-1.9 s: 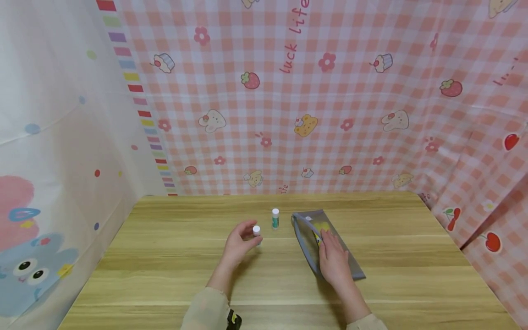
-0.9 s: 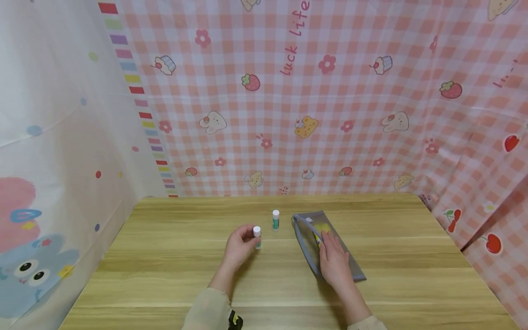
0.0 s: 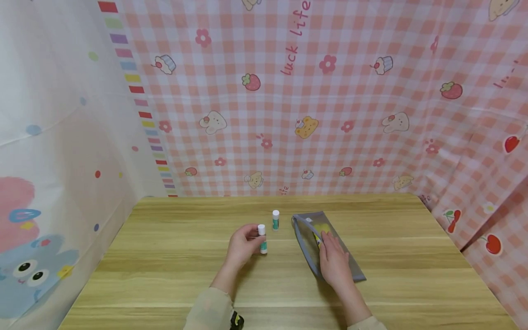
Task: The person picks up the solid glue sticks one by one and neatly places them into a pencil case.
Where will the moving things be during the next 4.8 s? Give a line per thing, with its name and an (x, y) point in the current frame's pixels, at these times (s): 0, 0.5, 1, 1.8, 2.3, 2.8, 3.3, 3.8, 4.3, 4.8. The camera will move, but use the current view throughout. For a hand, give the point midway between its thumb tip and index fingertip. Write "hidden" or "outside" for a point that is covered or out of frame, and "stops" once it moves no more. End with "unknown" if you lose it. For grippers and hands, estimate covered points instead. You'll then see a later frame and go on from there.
green glue stick with white cap: (262, 239) (270, 240) (280, 241) (294, 242) (302, 243) (305, 244) (308, 246) (315, 245) stops
left hand: (263, 230) (269, 230) (279, 230) (292, 232) (298, 233) (303, 234) (304, 236) (306, 237) (305, 237) (302, 234)

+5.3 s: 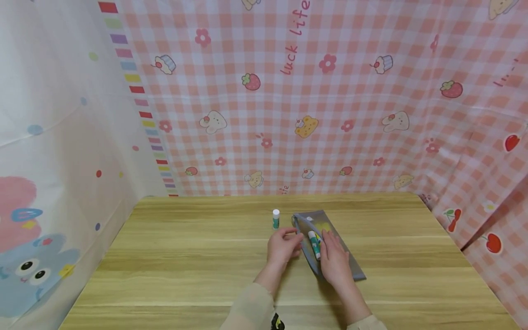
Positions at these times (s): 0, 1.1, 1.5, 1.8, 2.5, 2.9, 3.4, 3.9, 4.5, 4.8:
left hand: (297, 230) (275, 218) (269, 214) (268, 213) (272, 213) (273, 214) (275, 213) (275, 213) (276, 215) (278, 216)

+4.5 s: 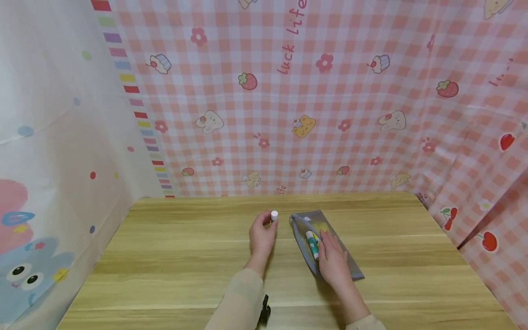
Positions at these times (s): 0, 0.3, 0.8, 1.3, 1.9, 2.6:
green glue stick with white cap: (275, 221) (277, 223) (282, 228) (291, 233) (302, 243) (305, 247)
left hand: (274, 215) (276, 216) (279, 220) (288, 224) (298, 233) (301, 237)

